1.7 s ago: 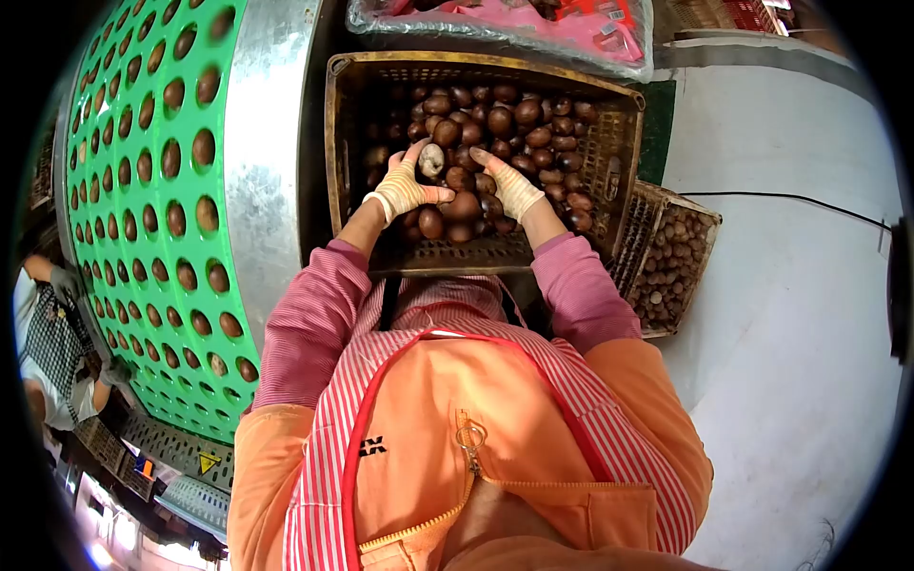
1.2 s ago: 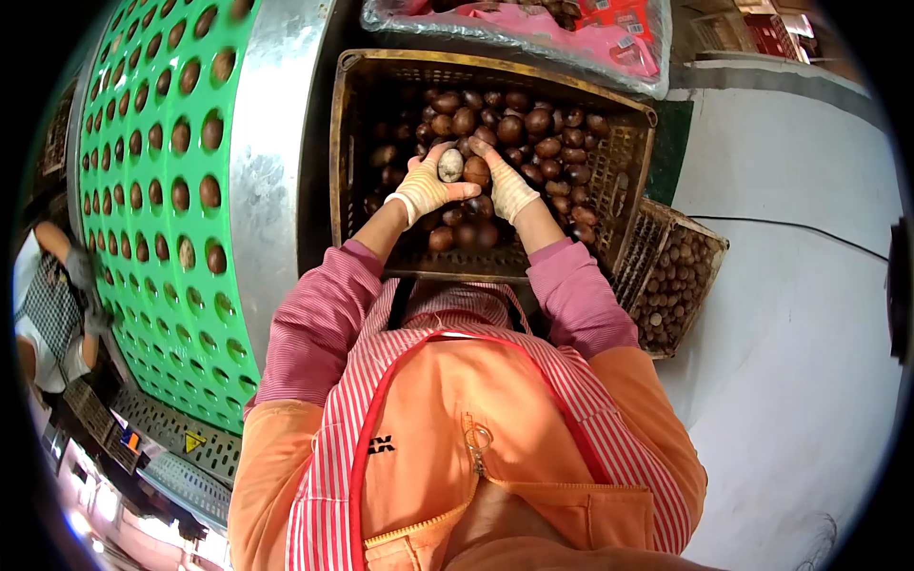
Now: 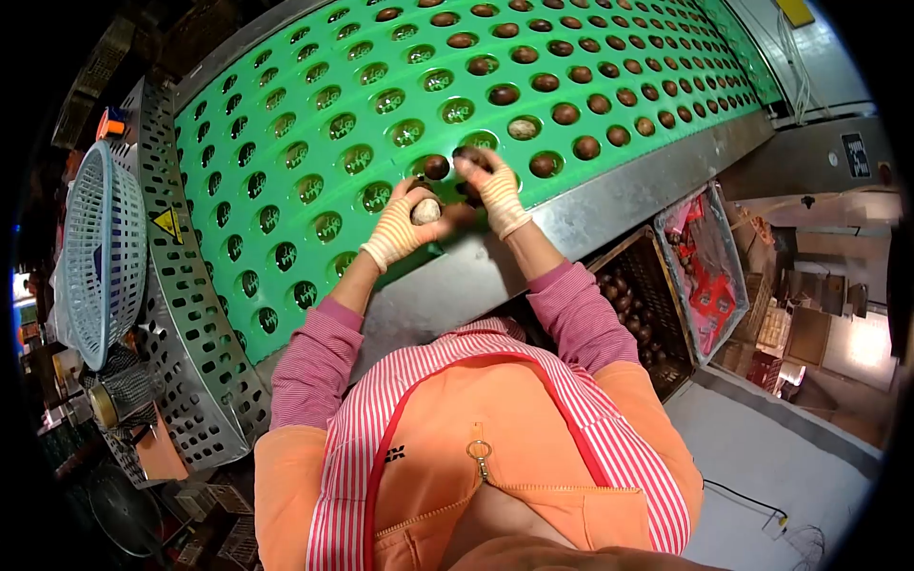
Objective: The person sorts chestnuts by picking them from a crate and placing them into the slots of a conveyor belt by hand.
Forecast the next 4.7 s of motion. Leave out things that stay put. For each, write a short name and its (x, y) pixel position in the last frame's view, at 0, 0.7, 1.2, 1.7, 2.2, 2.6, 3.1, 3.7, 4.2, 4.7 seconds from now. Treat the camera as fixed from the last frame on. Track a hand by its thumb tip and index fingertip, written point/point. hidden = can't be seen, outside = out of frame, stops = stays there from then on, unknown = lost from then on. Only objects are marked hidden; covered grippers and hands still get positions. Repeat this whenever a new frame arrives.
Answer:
handful of brown chestnuts with one pale nut: (446, 193) (430, 118) (439, 142) (439, 142) (439, 142) hidden hidden hidden hidden hidden
left hand: (445, 228)/(435, 201) (406, 111)/(390, 90) (388, 132)/(385, 117) (425, 176)/(443, 161) (443, 208)/(450, 194) (401, 141)/(396, 129) (462, 113)/(452, 100) (479, 123)/(463, 106) (599, 255)/(615, 239) (587, 318)/(583, 296)
right hand: (456, 161)/(461, 153) (437, 82)/(428, 63) (476, 166)/(470, 142) (513, 212)/(514, 189) (564, 287)/(571, 274) (581, 313)/(588, 301) (577, 319)/(584, 312) (577, 321)/(584, 314) (607, 341)/(611, 333) (597, 333)/(585, 332)

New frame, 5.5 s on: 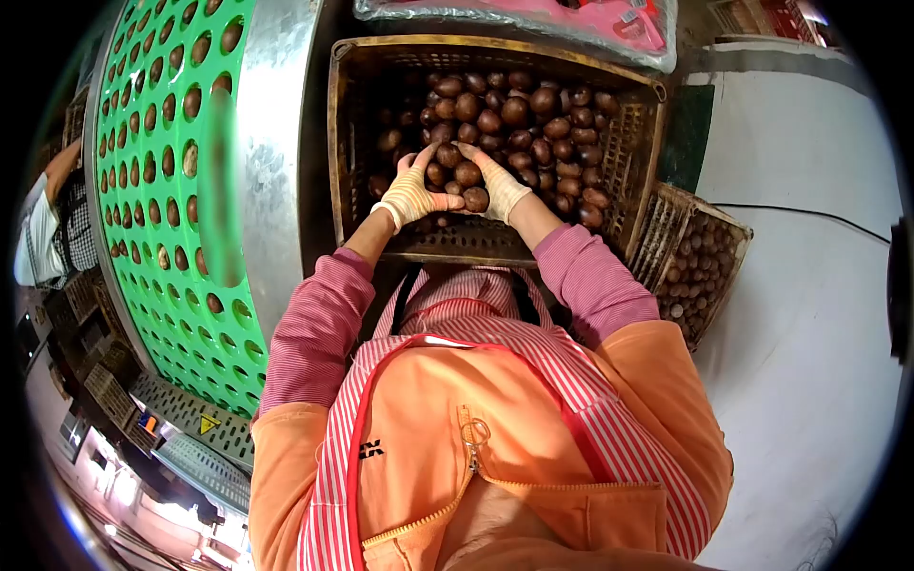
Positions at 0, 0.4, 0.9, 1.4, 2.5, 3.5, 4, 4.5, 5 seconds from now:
large handful of brown chestnuts: (456, 176) (475, 163) (252, 230) (247, 364) (206, 317) (228, 335) (228, 335) (228, 335) hidden
left hand: (462, 207)/(436, 141) (465, 191)/(447, 127) (253, 290)/(203, 235) (248, 389)/(229, 380) (192, 333)/(179, 325) (212, 340)/(202, 336) (267, 353)/(249, 345) (245, 374)/(236, 373) (235, 347)/(220, 342)
right hand: (461, 142)/(449, 158) (472, 129)/(452, 147) (207, 228)/(232, 231) (218, 405)/(224, 393) (179, 318)/(166, 323) (211, 316)/(204, 306) (276, 259)/(273, 246) (360, 240)/(349, 226) (356, 241)/(345, 227)

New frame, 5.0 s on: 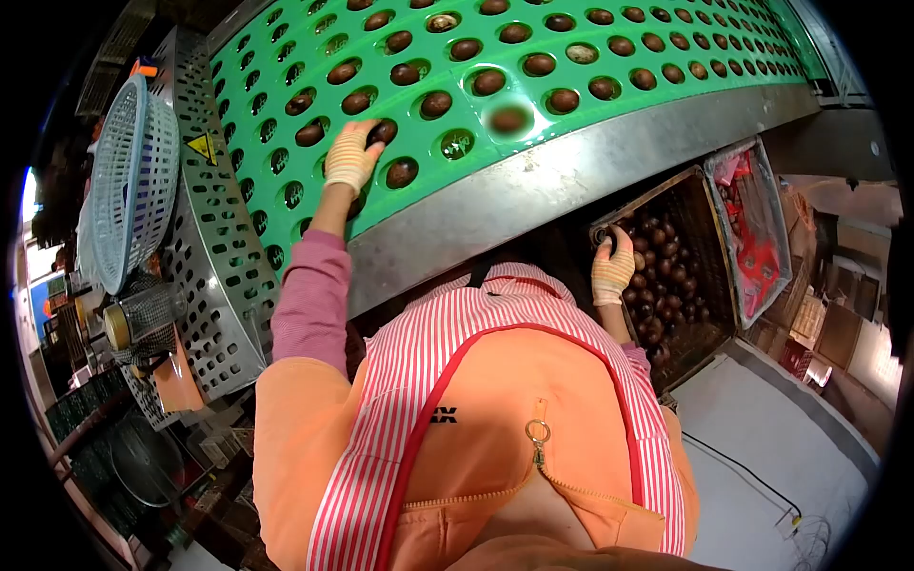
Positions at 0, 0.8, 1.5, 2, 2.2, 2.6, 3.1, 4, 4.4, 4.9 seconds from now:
small handful of brown chestnuts: hidden hidden hidden (627, 239) (627, 246) (616, 255) (658, 269) (243, 147) hidden hidden
small handful of brown chestnuts: hidden hidden (659, 336) (659, 339) (659, 339) (655, 338) (644, 333) (574, 236) (480, 131) (318, 214)
left hand: (383, 145)/(373, 122) (387, 85)/(412, 61) (649, 234)/(668, 212) (607, 273)/(619, 266) (607, 271)/(620, 270) (601, 272)/(615, 265) (646, 291)/(662, 268) (253, 157)/(252, 135) (296, 121)/(276, 98) (262, 227)/(243, 217)
right hand: (608, 239)/(614, 226) (608, 241)/(613, 229) (653, 334)/(668, 325) (647, 341)/(657, 331) (648, 336)/(659, 329) (646, 337)/(657, 331) (631, 332)/(644, 328) (578, 205)/(570, 202) (467, 153)/(480, 117) (323, 227)/(310, 212)

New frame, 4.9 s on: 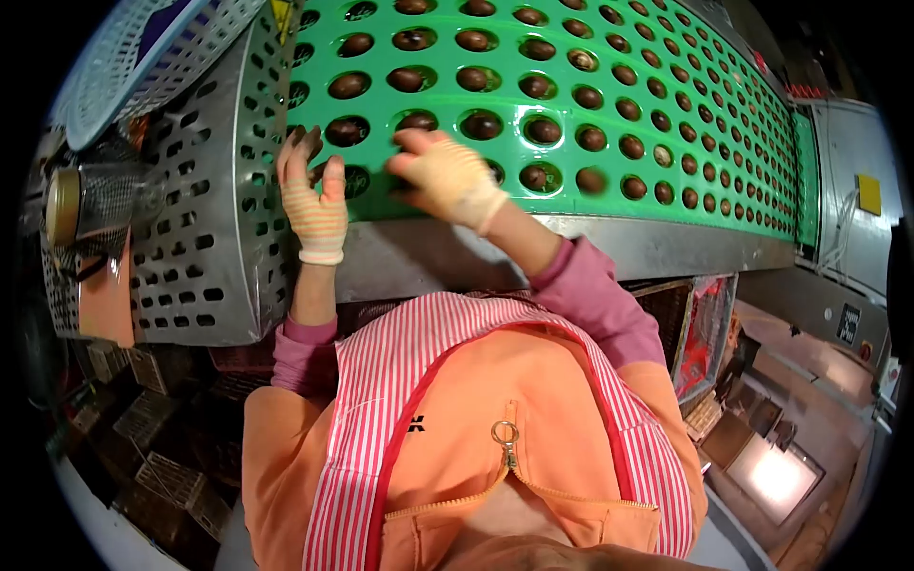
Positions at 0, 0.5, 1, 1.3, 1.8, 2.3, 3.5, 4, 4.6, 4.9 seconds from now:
small handful of brown chestnuts: (408, 178) (424, 183) (348, 14) hidden hidden hidden hidden hidden hidden hidden
handful of brown chestnuts: hidden hidden hidden hidden hidden hidden (626, 339) (629, 337) (642, 345) (637, 374)
handful of brown chestnuts: hidden hidden hidden hidden hidden hidden hidden hidden (619, 374) (621, 343)
left hand: (335, 157)/(314, 130) (435, 199)/(413, 161) (363, 13)/outside (385, 21)/outside (653, 287)/(679, 271) (640, 287)/(666, 277) (627, 344)/(632, 334) (640, 341)/(634, 328) (664, 328)/(648, 339) (663, 358)/(647, 360)
right hand: (402, 194)/(396, 170) (424, 131)/(424, 117) (626, 245)/(626, 235) (621, 328)/(630, 324) (610, 327)/(619, 323) (628, 355)/(650, 353) (613, 344)/(628, 341) (641, 351)/(627, 343) (645, 383)/(630, 365) (616, 346)/(627, 338)

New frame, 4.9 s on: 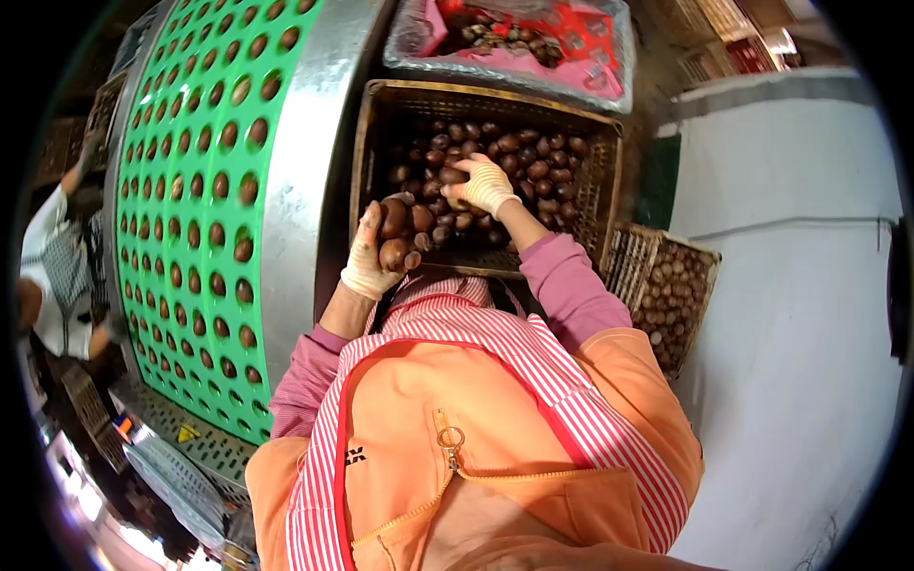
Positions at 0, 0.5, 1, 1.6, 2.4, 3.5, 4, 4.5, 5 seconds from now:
handful of brown chestnuts: (404, 234) (322, 378) (236, 393) (203, 322) (186, 306) hidden hidden hidden hidden
handful of brown chestnuts: (458, 177) (450, 212) (343, 190) (191, 263) (206, 269) hidden hidden hidden hidden
handful of brown chestnuts: hidden hidden hidden hidden hidden (395, 205) (410, 210) (386, 228) (235, 382)
handful of brown chestnuts: hidden hidden hidden hidden hidden (466, 197) (456, 205) (453, 224) (256, 300)
left hand: (369, 203)/(408, 199) (298, 392)/(313, 347) (227, 385)/(224, 371) (210, 319)/(193, 312) (194, 289)/(181, 280) (406, 239)/(412, 206) (417, 233)/(420, 213) (413, 248)/(404, 231) (227, 385)/(233, 364)
right hand: (448, 193)/(459, 163) (436, 232)/(434, 209) (316, 157)/(307, 167) (205, 271)/(184, 266) (247, 277)/(224, 267) (460, 220)/(457, 190) (455, 229)/(445, 207) (446, 235)/(451, 213) (261, 320)/(247, 290)

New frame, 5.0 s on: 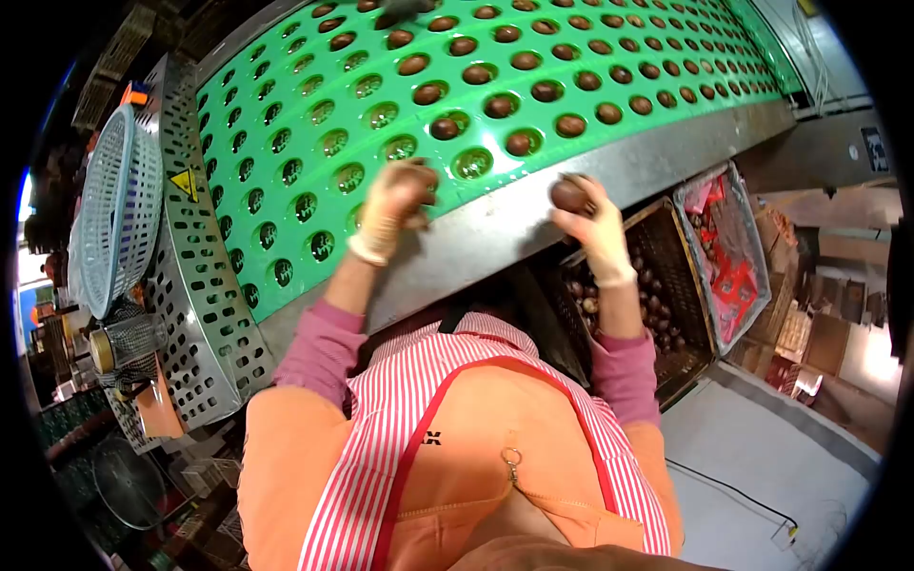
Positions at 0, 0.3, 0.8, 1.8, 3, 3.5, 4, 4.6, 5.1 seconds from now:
handful of brown chestnuts: (416, 190) (323, 177) (308, 112) hidden hidden hidden hidden hidden hidden
handful of brown chestnuts: (571, 197) (408, 146) (365, 91) hidden hidden hidden hidden hidden hidden
handful of brown chestnuts: hidden hidden hidden hidden (582, 309) (595, 316) (406, 213) (244, 210) (246, 173)
handful of brown chestnuts: hidden hidden hidden hidden (601, 315) (609, 322) (454, 206) (290, 168) (278, 144)
left hand: (421, 183)/(427, 173) (342, 177)/(331, 170) (310, 94)/(312, 91) (419, 178)/(413, 151) (581, 322)/(572, 309) (591, 326)/(586, 314) (419, 247)/(409, 201) (253, 218)/(239, 202) (251, 161)/(249, 155)
right hand: (557, 212)/(564, 175) (418, 151)/(403, 143) (365, 90)/(336, 84) (616, 294)/(621, 283) (594, 324)/(599, 304) (598, 325)/(606, 309) (434, 216)/(437, 184) (304, 184)/(295, 180) (274, 164)/(264, 143)

